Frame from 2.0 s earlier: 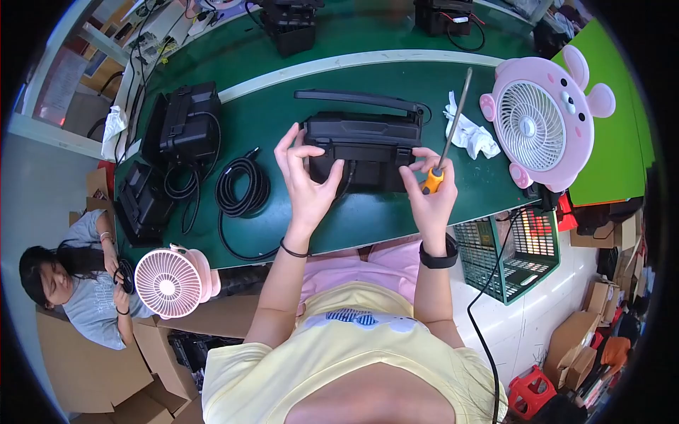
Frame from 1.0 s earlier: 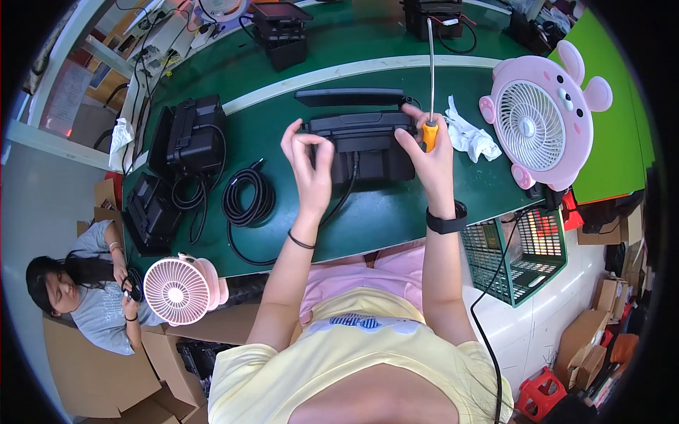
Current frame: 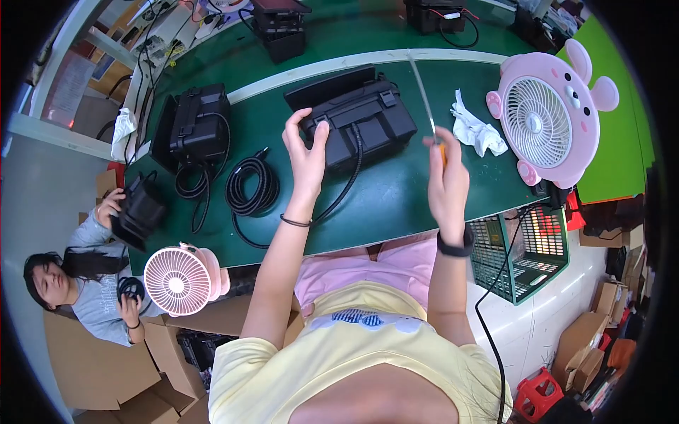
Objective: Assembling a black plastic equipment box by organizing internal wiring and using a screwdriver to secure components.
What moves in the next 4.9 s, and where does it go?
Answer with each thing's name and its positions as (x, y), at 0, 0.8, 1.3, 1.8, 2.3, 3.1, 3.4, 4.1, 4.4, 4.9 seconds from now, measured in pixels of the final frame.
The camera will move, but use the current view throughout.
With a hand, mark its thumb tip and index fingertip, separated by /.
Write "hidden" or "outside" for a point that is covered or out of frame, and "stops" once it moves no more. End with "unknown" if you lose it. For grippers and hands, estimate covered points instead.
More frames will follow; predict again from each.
orange-handled screwdriver: (432, 125) (390, 170) (383, 178) (383, 181) (380, 188) (453, 141) (426, 127) (434, 137) (432, 139) (424, 133)
black plastic equipment box: (355, 120) (347, 117) (345, 118) (345, 118) (343, 120) (331, 169) (332, 185) (229, 103) (193, 122) (190, 129)
left hand: (327, 125)/(312, 112) (331, 134)/(300, 112) (333, 137)/(298, 119) (333, 140)/(296, 120) (328, 144)/(291, 123) (309, 205)/(273, 163) (321, 237)/(291, 195) (261, 121)/(224, 118) (205, 133)/(176, 138) (270, 59)/(262, 47)
right hand: (432, 148)/(438, 132) (406, 201)/(403, 176) (399, 211)/(396, 186) (395, 213)/(393, 186) (392, 213)/(385, 187) (431, 170)/(436, 162) (391, 147)/(407, 143) (413, 146)/(417, 148) (412, 147)/(417, 148) (404, 147)/(408, 147)

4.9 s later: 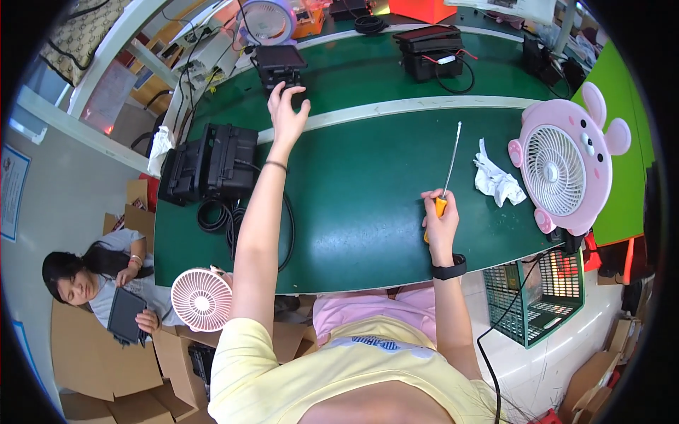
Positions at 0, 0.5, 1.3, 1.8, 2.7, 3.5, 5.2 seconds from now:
orange-handled screwdriver: (447, 183) (446, 181) (465, 183) (467, 199) (458, 226) (460, 241) (479, 173)
black plastic equipment box: (281, 69) (284, 79) (409, 183) (404, 183) (372, 218) (377, 227) (378, 230)
coiled black cable: hidden hidden hidden (404, 192) (386, 232) (300, 206) (300, 206)
left hand: (307, 102)/(300, 90) (316, 114)/(306, 116) (378, 174)/(418, 153) (389, 181)/(392, 174) (390, 280)/(390, 256) (288, 222)/(265, 202) (366, 271)/(370, 259)
right hand: (428, 197)/(431, 196) (429, 193)/(431, 192) (440, 202)/(450, 185) (452, 198)/(455, 192) (425, 247)/(440, 238) (427, 252)/(444, 246) (437, 195)/(461, 189)

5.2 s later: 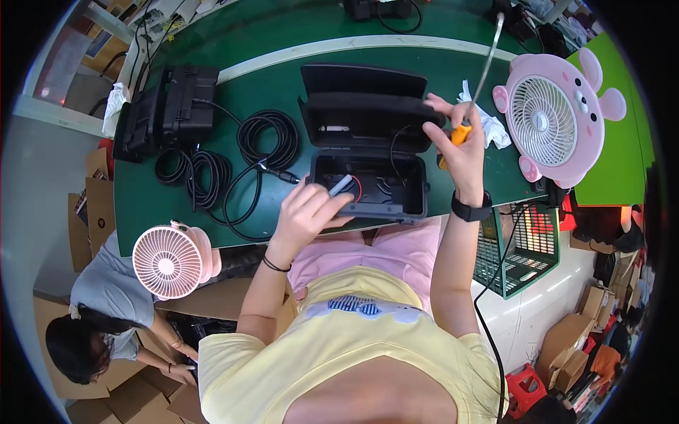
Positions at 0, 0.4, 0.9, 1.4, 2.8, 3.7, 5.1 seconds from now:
orange-handled screwdriver: (471, 106) (461, 116) (459, 115) (455, 137) (452, 145) (446, 97) (457, 147)
black plastic equipment box: (367, 154) (371, 144) (372, 143) (371, 151) (370, 154) (358, 150) (357, 165)
left hand: (344, 211)/(348, 197) (352, 169)/(315, 144) (348, 168)/(320, 149) (344, 172)/(319, 150) (342, 166)/(323, 119) (339, 179)/(327, 166) (337, 181)/(307, 158)
right hand: (424, 126)/(451, 121) (425, 132)/(444, 142) (426, 129)/(442, 140) (419, 155)/(442, 164) (419, 166)/(439, 170) (414, 103)/(428, 114) (414, 153)/(432, 166)

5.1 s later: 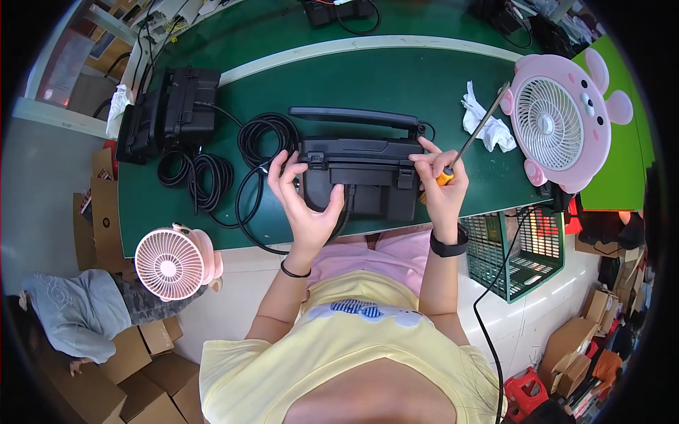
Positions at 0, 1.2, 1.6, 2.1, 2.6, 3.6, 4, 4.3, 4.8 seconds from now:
orange-handled screwdriver: (462, 152) (464, 151) (461, 165) (457, 166) (445, 141) (433, 111) (402, 171) (400, 183) (394, 199)
black plastic equipment box: (359, 170) (360, 169) (358, 162) (356, 170) (355, 176) (350, 136) (351, 124) stops
left hand: (339, 185)/(308, 163) (337, 182)/(306, 149) (332, 175)/(307, 154) (332, 188)/(305, 176) (333, 193)/(304, 187) (318, 140)/(291, 114) (325, 127)/(293, 106) (334, 128)/(299, 106) (336, 140)/(303, 123)
right hand: (417, 157)/(435, 170) (417, 160)/(435, 172) (415, 171)/(435, 183) (404, 183)/(432, 187) (404, 160)/(428, 166) (406, 126)/(420, 128) (421, 194)/(422, 175) (416, 209)/(414, 188) (402, 215)/(400, 194)

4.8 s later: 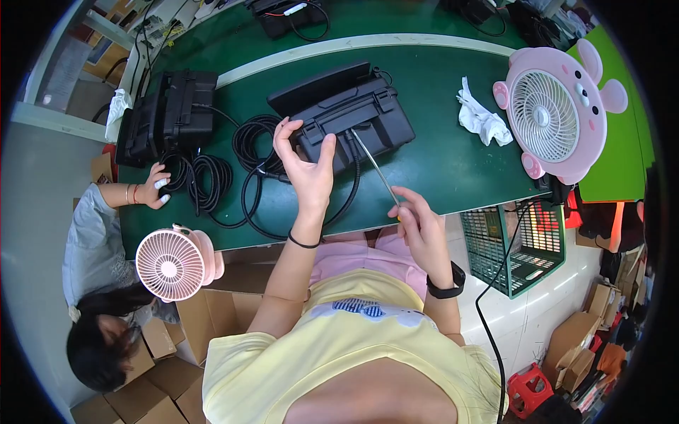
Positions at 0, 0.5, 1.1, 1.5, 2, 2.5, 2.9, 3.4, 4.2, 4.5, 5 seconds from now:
orange-handled screwdriver: (392, 195) (390, 203) (390, 206) (393, 206) (377, 201) (376, 201) (377, 202) (376, 189) (448, 165) (438, 126) (448, 120)
black plastic equipment box: (346, 119) (345, 119) (346, 117) (347, 120) (345, 118) (344, 116) (342, 116) (340, 115) (354, 114) (360, 138) (364, 143)
left hand: (333, 138)/(300, 122) (331, 139)/(302, 125) (331, 140)/(303, 130) (334, 143)/(299, 130) (332, 140)/(290, 125) (332, 141)/(289, 128) (331, 144)/(291, 134) (331, 143)/(295, 135) (355, 122)/(343, 91) (373, 151)/(375, 118) (375, 170)/(378, 151)
right hand: (401, 211)/(398, 190) (404, 207)/(387, 192) (402, 211)/(387, 192) (405, 215)/(390, 198) (387, 221)/(387, 197) (384, 222)/(384, 199) (382, 220)/(384, 198) (388, 216)/(386, 193) (433, 167)/(433, 152) (425, 121)/(427, 119) (425, 115)/(436, 120)

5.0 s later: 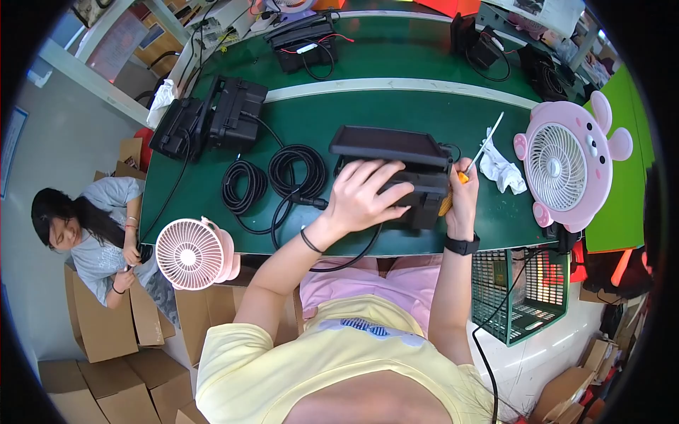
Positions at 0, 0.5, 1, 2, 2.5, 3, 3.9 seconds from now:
orange-handled screwdriver: (469, 166) (448, 160) (448, 160) (477, 177) (472, 200) (469, 225) (495, 217)
black plastic equipment box: (393, 178) (303, 106) (296, 110) stops
black plastic equipment box: (301, 42) (301, 42) (305, 42) (452, 140) (419, 198) (414, 207) (433, 185)
coiled black cable: hidden hidden hidden hidden hidden (415, 213) (305, 159)
left hand: (400, 203)/(405, 185) (304, 96)/(295, 87) (352, 52)/(332, 42) (424, 126)/(418, 116) (408, 186)/(416, 146) (421, 216)/(421, 182) (330, 194)/(328, 176)
right hand: (449, 160)/(459, 166) (433, 151)/(434, 158) (432, 153)/(434, 160) (474, 169)/(478, 160) (450, 214)/(463, 188) (444, 241)/(462, 214) (465, 219)/(484, 214)

